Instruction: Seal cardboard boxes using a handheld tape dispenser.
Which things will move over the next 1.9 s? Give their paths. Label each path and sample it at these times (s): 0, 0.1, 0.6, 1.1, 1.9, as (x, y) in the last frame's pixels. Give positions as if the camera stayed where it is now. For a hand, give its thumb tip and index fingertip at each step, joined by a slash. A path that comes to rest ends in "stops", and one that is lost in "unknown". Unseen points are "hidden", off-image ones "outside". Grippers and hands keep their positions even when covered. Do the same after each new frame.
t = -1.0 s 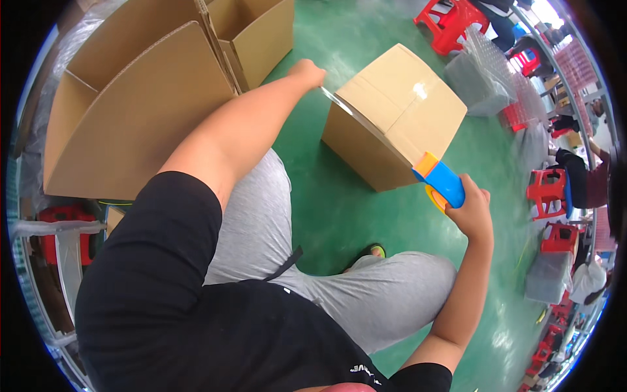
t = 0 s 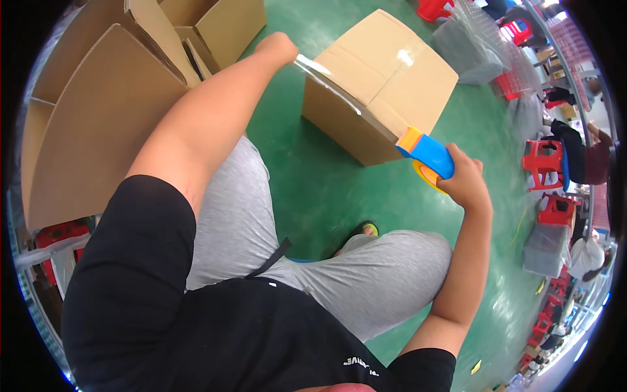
blue and orange tape dispenser: (426, 157) (423, 155) (415, 147) (422, 160) (458, 199)
left hand: (290, 54)/(285, 55) (288, 61)/(284, 61) (293, 73)/(282, 68) (365, 154)/(388, 114) (350, 129)/(382, 102)
right hand: (443, 179)/(447, 154) (439, 178)/(443, 153) (429, 167)/(435, 146) (437, 185)/(445, 165) (470, 221)/(474, 199)

